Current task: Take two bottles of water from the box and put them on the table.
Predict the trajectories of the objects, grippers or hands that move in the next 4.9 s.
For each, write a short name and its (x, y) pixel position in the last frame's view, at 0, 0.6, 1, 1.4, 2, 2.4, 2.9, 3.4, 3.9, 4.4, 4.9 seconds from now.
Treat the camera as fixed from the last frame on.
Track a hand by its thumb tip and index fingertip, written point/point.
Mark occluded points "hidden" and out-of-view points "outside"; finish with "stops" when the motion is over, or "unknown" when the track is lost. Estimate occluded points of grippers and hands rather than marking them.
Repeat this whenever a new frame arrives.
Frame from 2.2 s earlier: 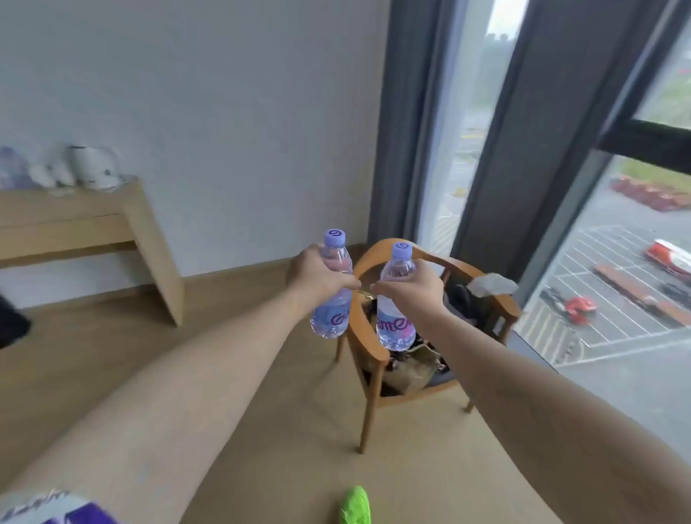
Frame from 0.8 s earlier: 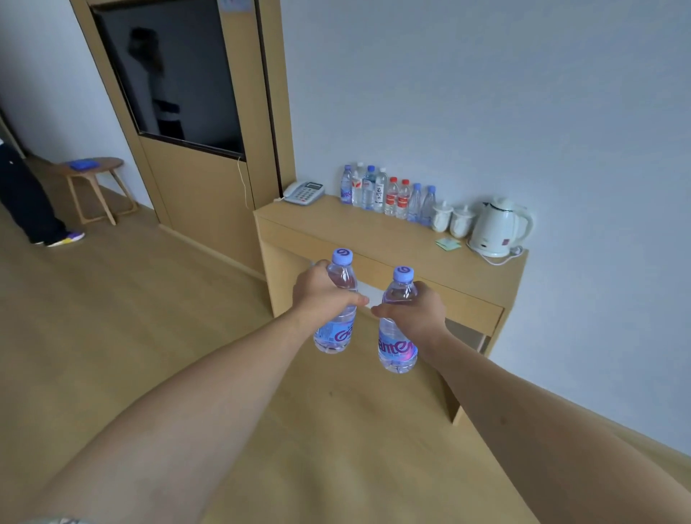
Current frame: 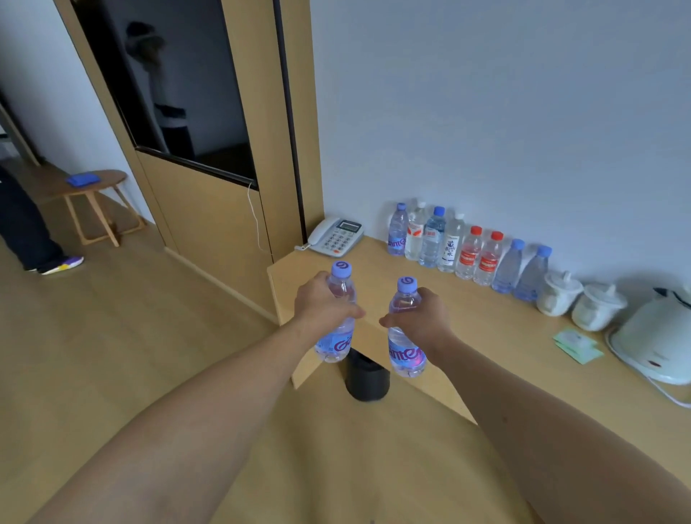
purple-capped Ganten water bottle: (337, 313) (328, 242) (340, 224) (364, 214) (379, 220) (380, 218) stops
purple-capped Ganten water bottle: (407, 328) (357, 255) (357, 236) (372, 226) (376, 226) (376, 226) (372, 221) (368, 219) (365, 219) stops
left hand: (367, 312)/(344, 291) (341, 248)/(339, 232) (350, 231)/(349, 219) (370, 220)/(370, 210) (383, 226)/(384, 212) (383, 222)/(384, 211) (377, 219)/(380, 209) (367, 221)/(370, 217) (362, 216)/(366, 210) (364, 202)/(372, 193) (426, 238)/(445, 224)
right hand: (380, 322)/(398, 306) (344, 256)/(360, 250) (348, 241)/(365, 235) (363, 232)/(377, 229) (366, 233)/(387, 230) (370, 235)/(388, 229) (368, 230)/(385, 225) (365, 228)/(380, 225) (365, 229)/(378, 223) (370, 229)/(393, 220) (422, 258)/(461, 249)

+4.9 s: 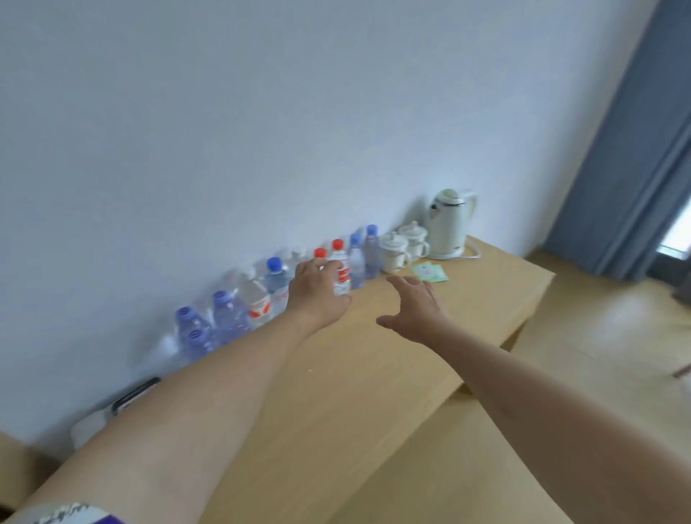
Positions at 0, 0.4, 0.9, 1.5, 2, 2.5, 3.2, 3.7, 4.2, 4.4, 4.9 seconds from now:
left hand: (349, 297)/(338, 267) (593, 318)/(576, 281) outside outside outside outside outside outside outside outside outside
right hand: (375, 318)/(389, 275) (610, 344)/(631, 301) outside outside outside outside outside outside outside outside outside

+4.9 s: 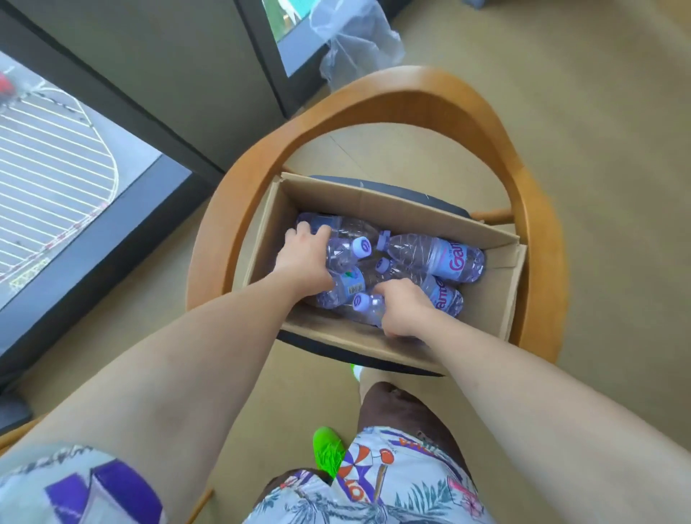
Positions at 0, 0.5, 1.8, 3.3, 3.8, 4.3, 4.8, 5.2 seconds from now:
purple-capped Ganten water bottle: (333, 255) (133, 300) hidden hidden hidden hidden outside outside
purple-capped Ganten water bottle: (394, 310) (283, 277) outside outside outside outside outside outside
left hand: (328, 283)/(324, 243) (195, 298)/(151, 251) outside unknown
right hand: (381, 318)/(376, 301) (261, 297)/(266, 252) outside unknown

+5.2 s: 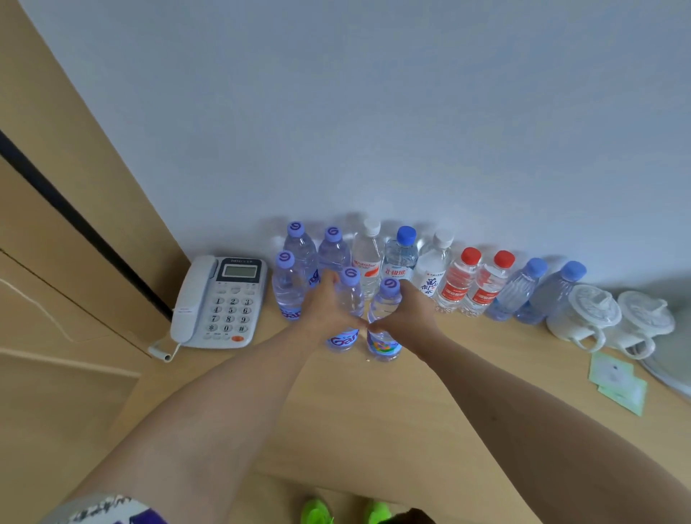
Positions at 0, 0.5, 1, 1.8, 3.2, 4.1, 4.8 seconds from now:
purple-capped Ganten water bottle: (347, 309) (339, 317) (330, 299) (327, 295) (324, 298) hidden hidden
purple-capped Ganten water bottle: (385, 320) (379, 313) (381, 314) (363, 297) (361, 300) hidden hidden
left hand: (375, 325)/(341, 287) (353, 326)/(338, 298) (327, 293)/(325, 274) (329, 288)/(326, 267) (330, 280)/(331, 262) outside unknown
right hand: (368, 327)/(386, 296) (362, 325)/(376, 289) (357, 296)/(393, 292) (362, 288)/(360, 268) (365, 287)/(377, 255) outside unknown

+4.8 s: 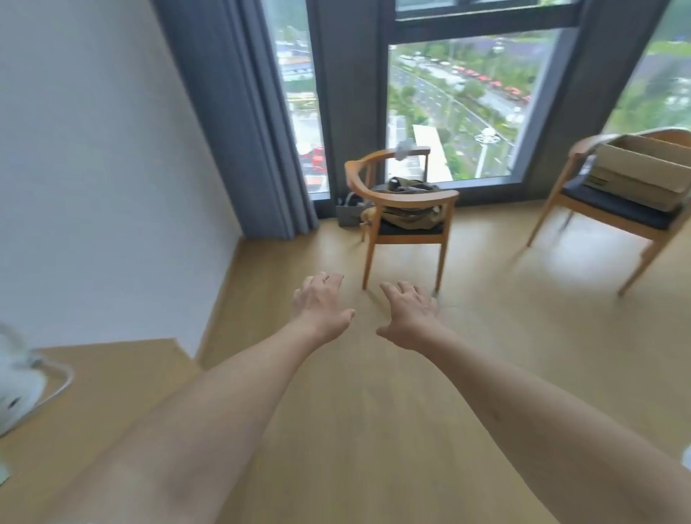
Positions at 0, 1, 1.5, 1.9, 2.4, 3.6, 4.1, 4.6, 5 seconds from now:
clear water bottle with blue label: hidden hidden hidden hidden (614, 166) (614, 166) (606, 174) (612, 167) (628, 143)
purple-capped Ganten water bottle: hidden hidden (660, 170) (660, 170) (660, 170) (660, 170) (662, 170) (661, 167) (656, 147)
left hand: (354, 306)/(339, 274) (544, 195)/(544, 177) (610, 154)/(603, 145) (622, 139)/(615, 134) (632, 117)/(627, 115) (630, 166)/(620, 166) (620, 176)/(618, 175) (620, 167)/(616, 167) (626, 143)/(625, 139)
right hand: (377, 327)/(383, 283) (548, 205)/(574, 189) (610, 166)/(632, 156) (620, 149)/(639, 140) (631, 128)/(648, 124) (649, 169)/(651, 164) (654, 171)/(654, 168) (655, 168)/(654, 164) (652, 149)/(657, 144)

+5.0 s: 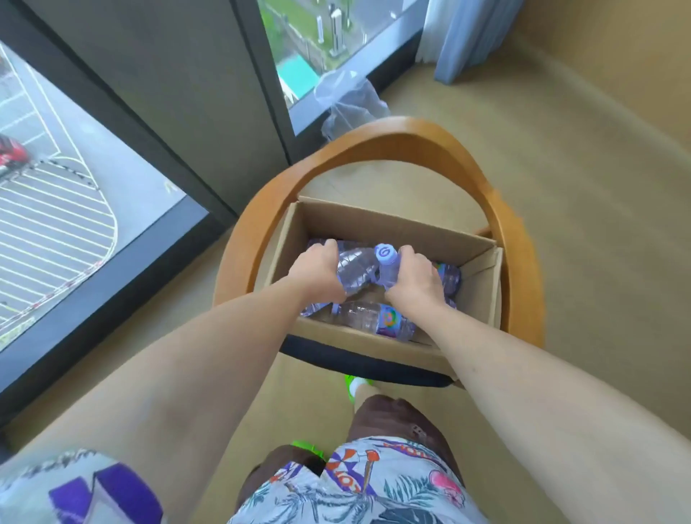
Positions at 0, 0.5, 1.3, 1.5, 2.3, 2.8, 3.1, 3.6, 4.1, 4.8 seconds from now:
clear water bottle with blue label: (340, 276) (156, 266) outside hidden hidden hidden hidden hidden hidden hidden
purple-capped Ganten water bottle: (402, 276) (256, 283) outside hidden hidden hidden hidden hidden hidden hidden
left hand: (337, 299)/(330, 264) (186, 305)/(137, 260) unknown
right hand: (394, 289)/(400, 264) (223, 304)/(250, 252) outside unknown

